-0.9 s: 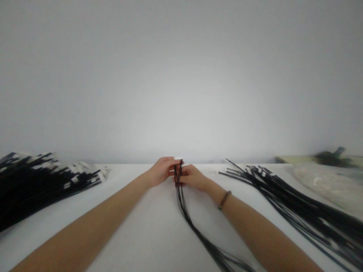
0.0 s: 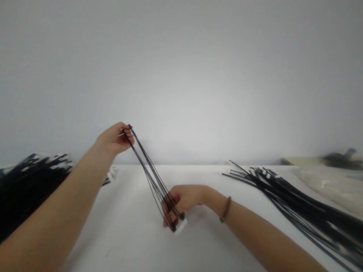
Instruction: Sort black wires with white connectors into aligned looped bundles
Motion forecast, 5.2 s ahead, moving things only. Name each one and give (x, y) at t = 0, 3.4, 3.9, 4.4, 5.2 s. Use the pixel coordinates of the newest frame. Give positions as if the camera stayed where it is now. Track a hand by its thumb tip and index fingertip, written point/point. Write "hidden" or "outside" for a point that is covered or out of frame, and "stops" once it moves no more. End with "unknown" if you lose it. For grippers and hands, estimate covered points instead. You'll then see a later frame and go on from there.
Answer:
black wire bundle with white connectors: hidden hidden hidden (279, 173) (146, 199)
right hand: (169, 225)/(167, 225) (180, 178)/(179, 176) (237, 194)/(232, 190) (277, 173)/(277, 179) (173, 198)/(173, 199)

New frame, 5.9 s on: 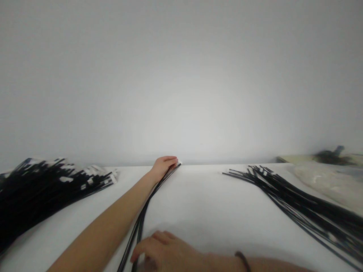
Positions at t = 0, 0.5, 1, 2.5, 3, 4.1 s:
black wire bundle with white connectors: (142, 215) (142, 203) (170, 202) (180, 191) stops
left hand: (178, 160)/(178, 159) (173, 156)/(171, 154) (169, 155)/(167, 152) (178, 157)/(175, 154) stops
right hand: outside (174, 250)/(173, 238) (203, 243)/(220, 231) (183, 158)/(182, 159) stops

